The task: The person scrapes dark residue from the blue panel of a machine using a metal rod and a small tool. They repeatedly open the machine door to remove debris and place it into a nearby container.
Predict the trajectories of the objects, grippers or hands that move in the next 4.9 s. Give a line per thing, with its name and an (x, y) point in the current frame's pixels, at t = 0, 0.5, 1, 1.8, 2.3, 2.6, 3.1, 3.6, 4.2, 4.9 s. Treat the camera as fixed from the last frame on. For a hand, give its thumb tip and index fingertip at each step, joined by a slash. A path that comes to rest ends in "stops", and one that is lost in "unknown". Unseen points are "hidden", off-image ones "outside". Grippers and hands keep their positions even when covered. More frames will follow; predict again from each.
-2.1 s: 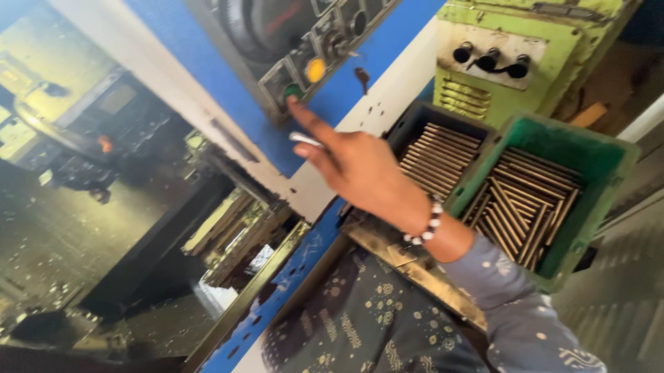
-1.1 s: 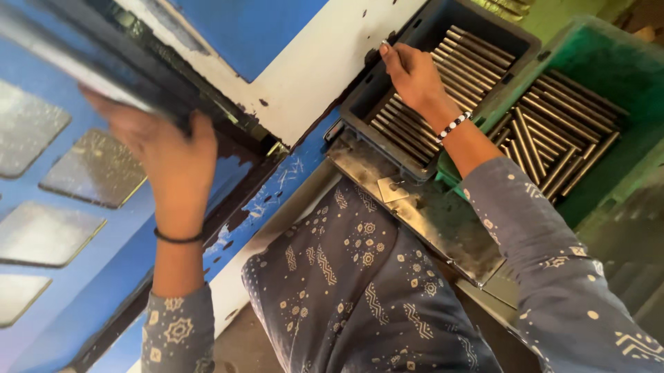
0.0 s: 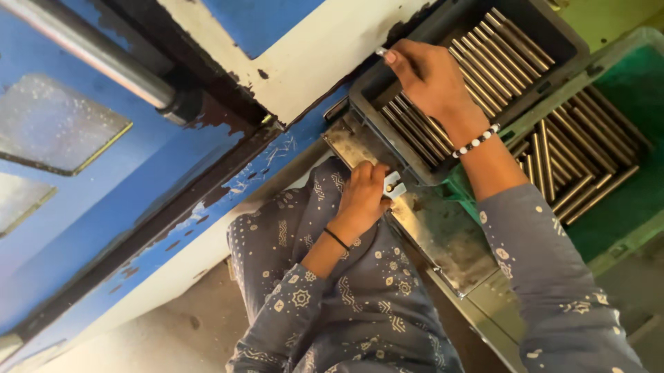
shiny machined metal rod: (386, 56) (420, 37) (370, 85) (367, 107) (379, 111) (360, 112) (380, 87) (360, 119) (366, 127) (363, 134)
small slotted metal gauge: (392, 185) (352, 139) (333, 111) (333, 117) (344, 119) (335, 122) (319, 131) (327, 124) (331, 128) (330, 142)
left hand: (389, 203)/(386, 169) (349, 138)/(352, 128) (326, 100)/(341, 90) (327, 94)/(346, 97) (335, 94)/(356, 98) (321, 108)/(342, 107) (305, 113)/(324, 113) (315, 105)/(337, 106) (325, 105)/(345, 111) (323, 112)/(342, 118)
right hand: (388, 54)/(393, 61) (408, 42)/(414, 35) (374, 78)/(377, 94) (367, 97)/(374, 123) (376, 104)/(387, 125) (361, 104)/(376, 122) (361, 98)/(380, 119) (355, 112)/(369, 131) (358, 116)/(365, 138) (366, 131)/(358, 134)

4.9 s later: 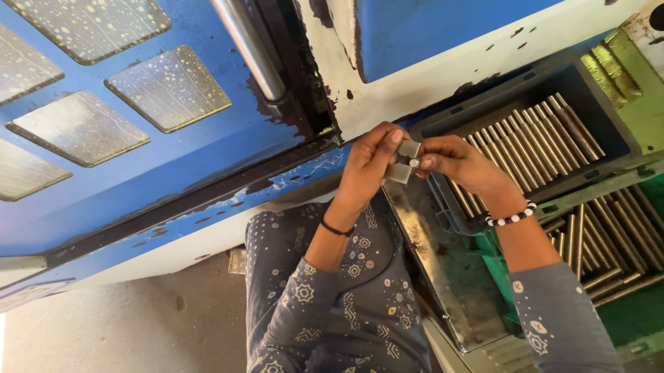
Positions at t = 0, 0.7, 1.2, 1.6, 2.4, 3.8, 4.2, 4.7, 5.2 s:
shiny machined metal rod: (417, 164) (403, 161) (433, 144) (403, 154) (401, 162) (406, 150) (555, 77) (564, 107) (573, 135)
small slotted metal gauge: (404, 161) (400, 159) (381, 150) (393, 148) (386, 159) (347, 156) (391, 188) (395, 186) (413, 204)
left hand: (395, 133)/(408, 144) (386, 135)/(404, 142) (370, 133)/(384, 139) (377, 129)/(391, 134) (381, 135)/(393, 146) (345, 139)/(352, 149) (397, 189)/(395, 174) (396, 199)/(400, 187) (329, 179)/(315, 168)
right hand: (422, 161)/(412, 163) (415, 162)/(404, 169) (407, 155)/(418, 166) (410, 144)/(409, 169) (398, 156)/(392, 182) (373, 160)/(384, 169) (521, 88)/(527, 76) (527, 118)/(529, 112) (592, 124)/(603, 118)

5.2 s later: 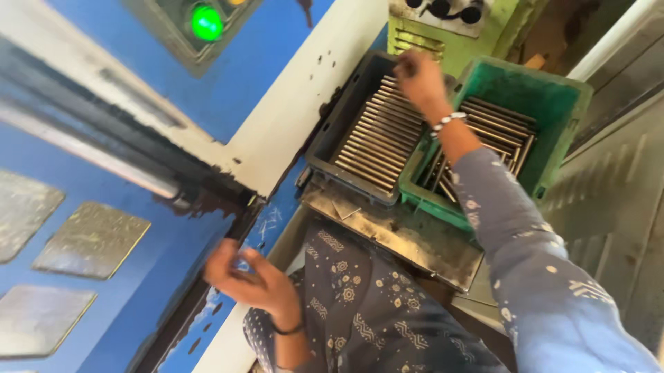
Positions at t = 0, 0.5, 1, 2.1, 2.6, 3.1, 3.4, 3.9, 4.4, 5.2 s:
left hand: (243, 247)/(225, 247) (85, 200)/outside (127, 205)/outside (150, 179)/(132, 187) (138, 198)/(109, 204) (133, 210)/(84, 213) (131, 209)/(81, 213) (136, 207)/(86, 210) stops
right hand: (403, 64)/(406, 56) (442, 77)/(445, 76) (287, 83)/(285, 79) outside outside outside outside outside outside outside

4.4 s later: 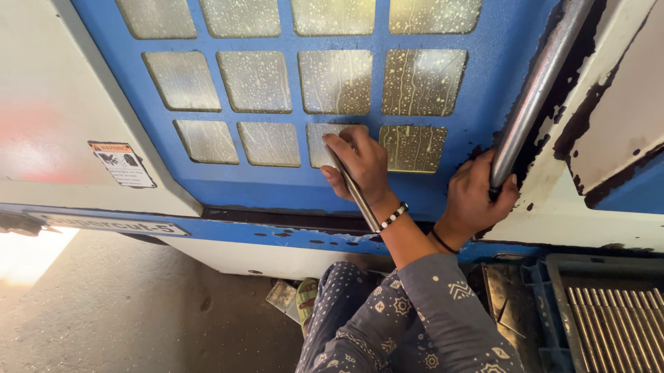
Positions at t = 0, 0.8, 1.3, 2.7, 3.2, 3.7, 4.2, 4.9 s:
dull gray metal rod: (353, 189) (356, 184) (362, 194) (349, 213) stops
right hand: (319, 167)/(326, 136) (328, 155)/(331, 130) (331, 160)/(334, 142) (313, 187)/(320, 175) (310, 187)/(317, 174) (315, 182)/(318, 178) (318, 182)/(322, 181) (320, 184)/(323, 180)

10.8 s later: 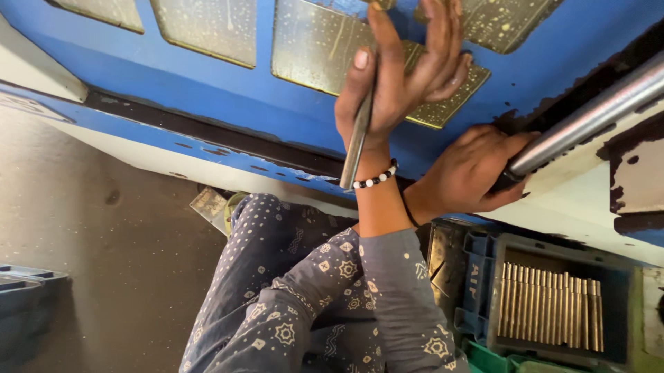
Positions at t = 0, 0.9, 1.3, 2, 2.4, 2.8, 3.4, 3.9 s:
dull gray metal rod: (359, 130) (359, 130) (345, 146) (375, 151) (331, 156) (337, 156) stops
left hand: (529, 180)/(534, 134) (522, 185)/(532, 136) (524, 189)/(535, 138) (520, 182)/(530, 133) (519, 183)/(525, 136) (520, 184)/(528, 141) (528, 185)/(538, 150) (527, 187)/(536, 150)
right hand: (367, 55)/(367, 12) (359, 73)/(368, 33) (347, 83)/(378, 75) (371, 76)/(366, 48) (325, 76)/(317, 68) (334, 72)/(327, 65) (336, 76)/(337, 67) (334, 78)/(334, 68)

